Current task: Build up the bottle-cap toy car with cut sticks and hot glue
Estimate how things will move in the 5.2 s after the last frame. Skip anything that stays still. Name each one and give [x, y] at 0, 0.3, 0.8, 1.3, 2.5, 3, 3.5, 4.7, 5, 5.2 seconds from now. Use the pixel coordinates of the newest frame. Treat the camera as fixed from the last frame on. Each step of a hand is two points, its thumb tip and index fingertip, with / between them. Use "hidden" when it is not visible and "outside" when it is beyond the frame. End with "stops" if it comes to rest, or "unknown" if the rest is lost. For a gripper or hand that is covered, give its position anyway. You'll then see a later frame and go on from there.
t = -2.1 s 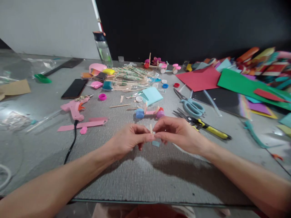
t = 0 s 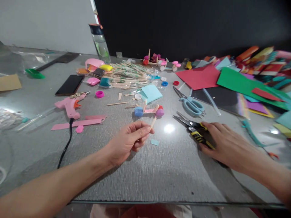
black and yellow snips: [196, 130] [199, 134] [180, 143] [178, 143] [170, 140] stops
short wooden craft stick pieces: [153, 124] [152, 126] [152, 130] [152, 131] [153, 131] [153, 130] [155, 131] stops
left hand: [153, 128]/[152, 135] [153, 129]/[153, 137] [154, 131]/[154, 137] [154, 133]/[152, 139] [156, 133]/[154, 139] [155, 134]/[154, 140] [157, 135]/[153, 142] [158, 134]/[154, 141] stops
right hand: [201, 141]/[198, 124] [204, 146]/[196, 128] [183, 153]/[176, 147] [179, 154]/[174, 147] [180, 152]/[172, 143] [178, 151]/[172, 143] [179, 152]/[174, 144] [177, 150]/[173, 143] [178, 151]/[173, 143] [179, 151]/[172, 141]

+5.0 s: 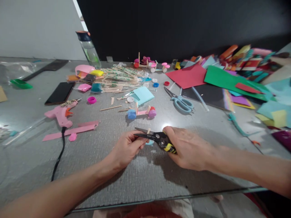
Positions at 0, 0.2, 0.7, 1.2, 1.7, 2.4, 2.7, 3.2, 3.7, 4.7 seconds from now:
black and yellow snips: [162, 140] [162, 139] [163, 139] [164, 142] [165, 141] [166, 144] [164, 142] [169, 143] [188, 119] [183, 121]
short wooden craft stick pieces: [148, 132] [148, 131] [147, 131] [149, 133] [148, 132] [150, 135] [149, 134] [143, 132] [146, 135] [142, 137]
left hand: [150, 137]/[147, 144] [151, 136]/[148, 144] [153, 136]/[148, 145] [154, 139]/[147, 149] [152, 137]/[150, 146] [154, 139]/[149, 148] [153, 141]/[149, 148] [148, 134]/[145, 144] [150, 135]/[151, 140] [149, 138]/[155, 136]
right hand: [171, 149]/[166, 142] [172, 150]/[165, 140] [172, 151]/[163, 138] [172, 153]/[166, 142] [175, 152]/[165, 139] [176, 153]/[169, 144] [174, 152]/[167, 142] [178, 149]/[172, 142] [181, 123]/[189, 119] [147, 142]/[148, 144]

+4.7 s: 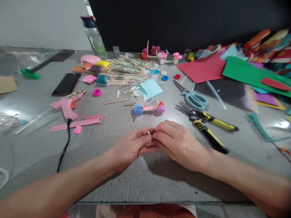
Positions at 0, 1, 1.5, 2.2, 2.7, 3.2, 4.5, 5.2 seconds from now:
short wooden craft stick pieces: [149, 134] [146, 132] [149, 132] [150, 137] [154, 138] [155, 135] [154, 135] [154, 131]
left hand: [157, 136]/[164, 135] [155, 133]/[155, 130] [157, 136]/[156, 130] [160, 145]/[160, 139] [159, 148]/[157, 136] [161, 139]/[157, 146] [155, 138]/[154, 139] [152, 129]/[149, 134]
right hand: [154, 140]/[155, 142] [150, 139]/[150, 139] [154, 136]/[149, 134] [154, 137]/[151, 141] [154, 137]/[157, 141] [156, 136]/[158, 137] [156, 134]/[157, 138] [156, 127]/[159, 131]

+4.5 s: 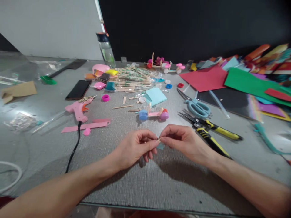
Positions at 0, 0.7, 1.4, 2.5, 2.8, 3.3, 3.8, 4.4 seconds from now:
short wooden craft stick pieces: [159, 140] [159, 136] [159, 134] [158, 141] [158, 139] [160, 141] [162, 141] [162, 139]
left hand: [160, 142]/[158, 144] [157, 134]/[154, 139] [164, 135]/[158, 137] [162, 144]/[160, 149] [162, 142]/[160, 148] [159, 141]/[155, 152] [160, 139]/[153, 152] [160, 139]/[156, 151]
right hand: [161, 139]/[162, 142] [161, 132]/[164, 136] [158, 136]/[161, 139] [162, 142]/[164, 148] [160, 143]/[162, 149] [162, 143]/[167, 151] [161, 144]/[167, 150] [163, 141]/[169, 146]

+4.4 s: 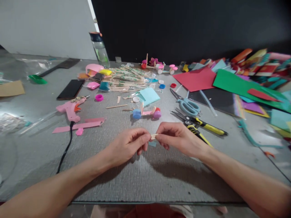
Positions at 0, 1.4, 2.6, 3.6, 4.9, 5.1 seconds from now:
short wooden craft stick pieces: [154, 136] [154, 139] [156, 131] [157, 127] [159, 122] [159, 123]
left hand: [152, 136]/[148, 148] [153, 141]/[149, 151] [153, 131]/[152, 137] [156, 127]/[152, 137] [160, 124]/[159, 132] [162, 125]/[161, 133]
right hand: [154, 138]/[160, 143] [154, 141]/[159, 144] [157, 131]/[162, 137] [160, 130]/[161, 132] [159, 124]/[159, 128] [160, 124]/[160, 128]

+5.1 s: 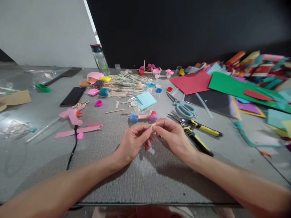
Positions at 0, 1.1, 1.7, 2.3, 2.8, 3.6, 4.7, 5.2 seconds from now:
short wooden craft stick pieces: [153, 126] [156, 122] [159, 118] [162, 114] [158, 116] hidden [152, 112] [152, 112]
thin round wooden stick: [115, 111] [115, 111] [115, 111] [115, 111] [115, 111] hidden [119, 110] [115, 100]
left hand: [155, 128]/[155, 136] [156, 132]/[157, 139] [137, 123]/[134, 109] [140, 119]/[142, 117] [139, 118]/[137, 109] [124, 109]/[125, 109] [117, 110]/[115, 114] [114, 105]/[117, 105]
right hand: [153, 127]/[154, 131] [156, 123]/[155, 128] [158, 119]/[158, 123] [161, 116]/[163, 121] [160, 120]/[166, 121] [158, 111]/[161, 113] [158, 117]/[162, 118] [161, 106]/[162, 109]

